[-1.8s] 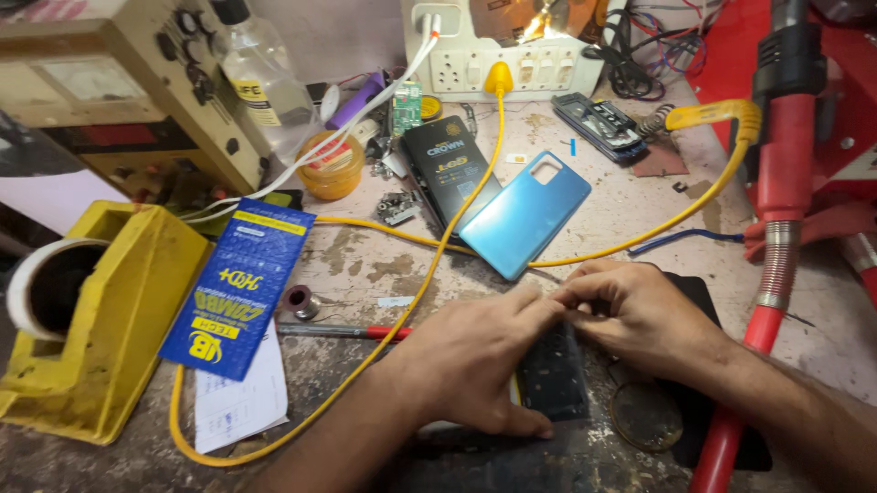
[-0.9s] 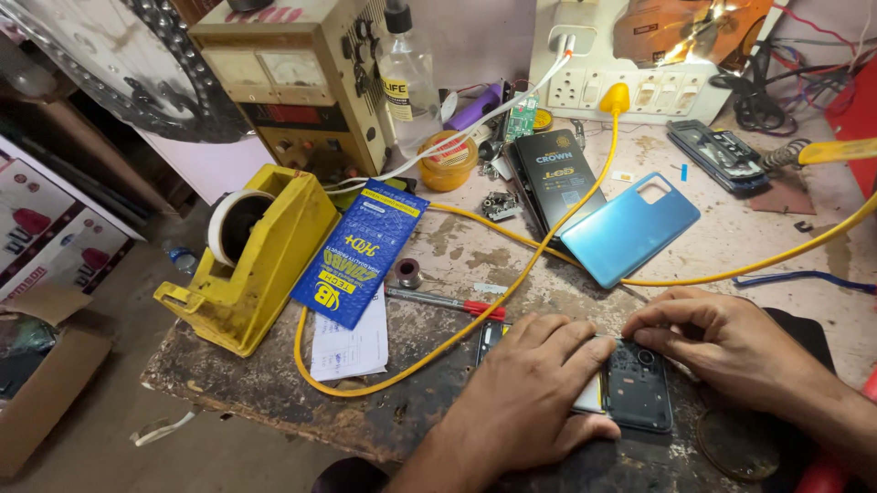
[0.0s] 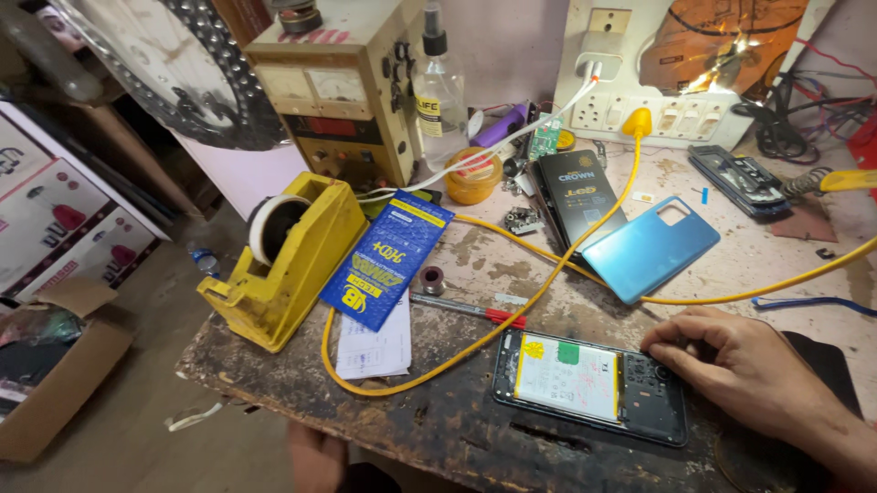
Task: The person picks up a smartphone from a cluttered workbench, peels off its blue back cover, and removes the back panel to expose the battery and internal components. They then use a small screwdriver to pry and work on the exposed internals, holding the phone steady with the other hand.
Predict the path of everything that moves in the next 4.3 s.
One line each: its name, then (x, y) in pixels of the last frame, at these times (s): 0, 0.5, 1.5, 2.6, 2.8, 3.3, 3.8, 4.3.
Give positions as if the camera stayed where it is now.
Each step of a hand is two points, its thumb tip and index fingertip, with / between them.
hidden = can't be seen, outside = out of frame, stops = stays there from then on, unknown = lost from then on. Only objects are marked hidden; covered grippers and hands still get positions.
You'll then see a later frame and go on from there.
smartphone with exposed battery: (589, 385) (589, 385) (589, 385) (589, 385) (589, 385) (575, 390) stops
small green screwdriver: hidden hidden hidden hidden (155, 443) (381, 360) (552, 335) (580, 348)
left hand: (342, 404)/(322, 379) (301, 390)/(254, 377) (271, 404)/(272, 384) (228, 418)/(220, 415) (102, 429)/(72, 438) (323, 361)/(308, 340) (530, 325)/(519, 319) (585, 343)/(569, 332)
right hand: (653, 353)/(644, 344) (653, 352)/(654, 347) (653, 352)/(656, 348) (651, 350)/(649, 343) (649, 349)/(650, 344) (637, 355)/(629, 343) (632, 347)/(629, 337) (642, 339)/(625, 317)

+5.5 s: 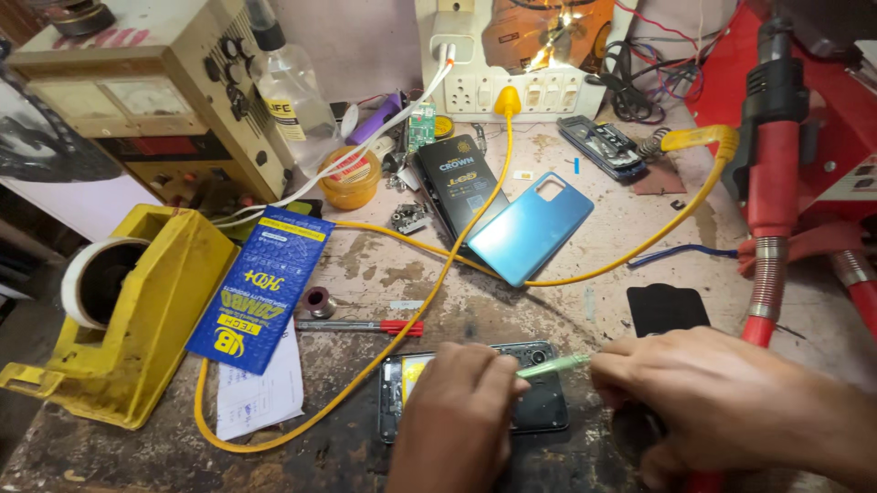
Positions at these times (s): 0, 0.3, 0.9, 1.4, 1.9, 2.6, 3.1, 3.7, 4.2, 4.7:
small green screwdriver: (541, 367) (497, 341) (549, 308) (572, 293) (561, 290) (543, 307) (542, 302) (543, 307) (547, 309) (553, 300)
small round metal dish: (636, 430) (632, 397) hidden hidden (654, 286) hidden hidden hidden hidden hidden
left hand: (521, 389)/(509, 371) (466, 378)/(452, 363) (573, 356)/(526, 298) (554, 433)/(487, 298) (552, 430)/(486, 294) (565, 423)/(506, 292) (566, 416)/(505, 289) (505, 330)/(509, 312) (519, 344)/(527, 331) (527, 347)/(525, 341)
right hand: (658, 482)/(615, 401) (635, 423)/(614, 378) (586, 319)/(573, 288) (563, 325)/(586, 243) (553, 317)/(573, 242) (546, 296)/(545, 263) (561, 296)/(537, 267) (564, 304)/(539, 279) (567, 320)/(545, 287) (571, 301)/(548, 259)

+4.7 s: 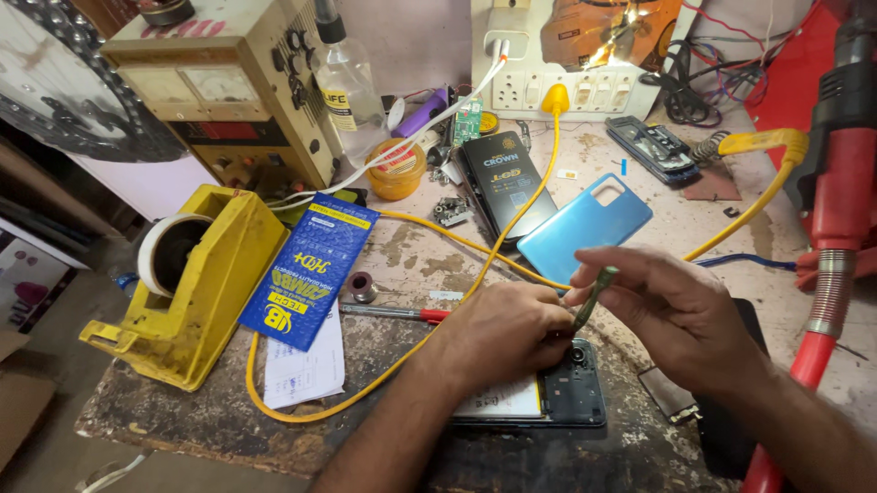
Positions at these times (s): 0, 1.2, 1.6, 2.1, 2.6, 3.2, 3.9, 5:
small green screwdriver: (591, 301) (600, 312) (611, 319) (622, 309) (618, 310) (612, 320) (581, 308) (573, 305)
left hand: (560, 347)/(558, 341) (562, 322)/(553, 308) (570, 312)/(562, 302) (595, 353)/(598, 339) (603, 357)/(597, 338) (576, 361)/(588, 332) (510, 345)/(520, 327) (508, 349)/(542, 341)
right hand: (609, 304)/(588, 260) (596, 301)/(595, 263) (635, 318)/(616, 296) (653, 306)/(622, 282) (655, 306)/(627, 288) (638, 314)/(616, 288) (602, 304)/(594, 256) (585, 292)/(581, 251)

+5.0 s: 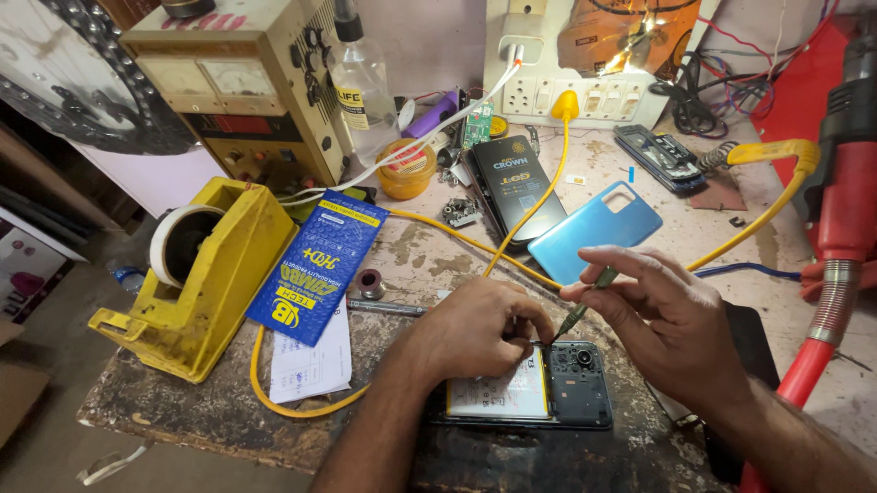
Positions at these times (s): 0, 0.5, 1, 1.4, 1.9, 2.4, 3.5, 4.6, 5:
small green screwdriver: (578, 310) (564, 320) (576, 312) (570, 313) (570, 314) (568, 316) (567, 319) (600, 291) (595, 299)
left hand: (512, 352)/(546, 345) (553, 356)/(550, 339) (551, 353)/(548, 337) (551, 353)/(544, 338) (552, 352)/(545, 341) (532, 352)/(544, 340) (529, 345)/(548, 340) (546, 345)/(543, 342) (545, 341)/(536, 340)
right hand: (591, 297)/(588, 256) (578, 320)/(558, 290) (584, 322)/(574, 282) (592, 322)/(567, 284) (573, 331)/(562, 283) (577, 316)/(570, 279) (573, 316)/(567, 281) (630, 280)/(623, 237) (622, 289)/(611, 248)

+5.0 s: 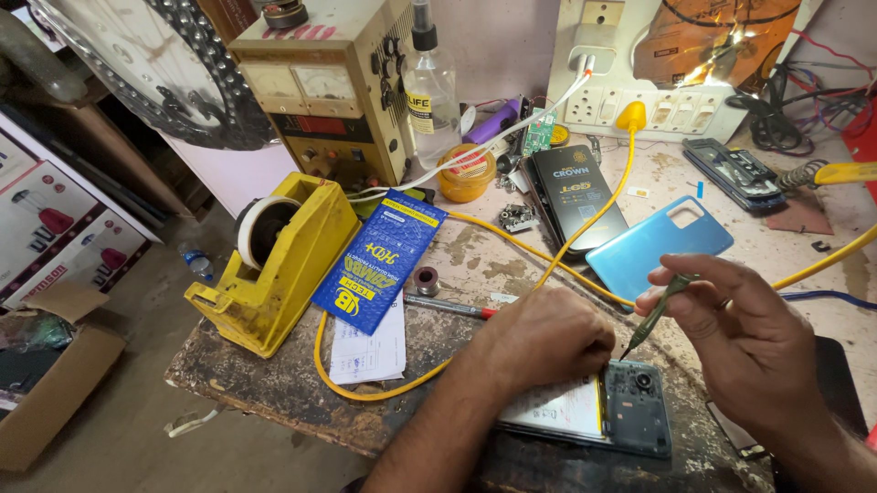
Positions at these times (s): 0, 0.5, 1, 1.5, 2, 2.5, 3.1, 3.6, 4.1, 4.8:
smartphone with exposed battery: (575, 407) (572, 402) (561, 355) (563, 405) (540, 412) (552, 403) stops
small green screwdriver: (651, 316) (670, 306) (688, 292) (687, 293) (637, 331) (611, 355) (591, 390) (596, 389) (600, 388) (611, 372)
left hand: (593, 355)/(584, 353) (580, 424)/(581, 370) (548, 379)/(561, 358) (536, 423)/(568, 392) (525, 457)/(561, 423) (541, 452)/(572, 416) (540, 458)/(564, 409) (594, 400)/(584, 334) (561, 399)/(573, 367) (575, 408)/(580, 391)
right hand: (682, 309)/(673, 265) (695, 287)/(694, 242) (714, 266)/(727, 228) (714, 265)/(729, 231) (650, 310)/(647, 259) (616, 342)/(607, 300) (595, 392)/(595, 360) (608, 385)/(594, 352) (609, 391)/(599, 375) (617, 380)/(598, 360)

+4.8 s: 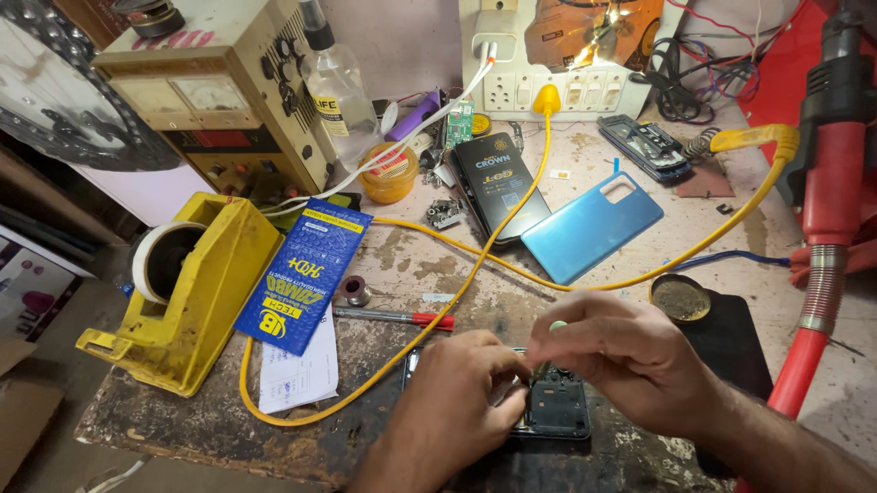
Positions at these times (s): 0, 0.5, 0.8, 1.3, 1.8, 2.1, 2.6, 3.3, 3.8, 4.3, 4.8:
small green screwdriver: (545, 356) (562, 340) (582, 347) (579, 353) (587, 380) stops
left hand: (522, 394)/(526, 376) (527, 388)/(524, 387) (519, 392)/(513, 393) (522, 383)/(521, 377) (526, 383)/(520, 374) (525, 379)/(521, 363) (519, 325)/(523, 298) (520, 334)/(520, 316) (524, 340)/(513, 343) (524, 351)/(523, 348) (523, 352)/(521, 343)
right hand: (553, 362)/(531, 346) (580, 326)/(555, 291) (587, 326)/(558, 300) (580, 330)/(557, 303) (605, 380)/(578, 362) (610, 389)/(584, 387) (612, 379)/(580, 367) (607, 398)/(583, 371) (604, 403)/(600, 382) (601, 377)/(580, 377) (607, 395)/(588, 368)

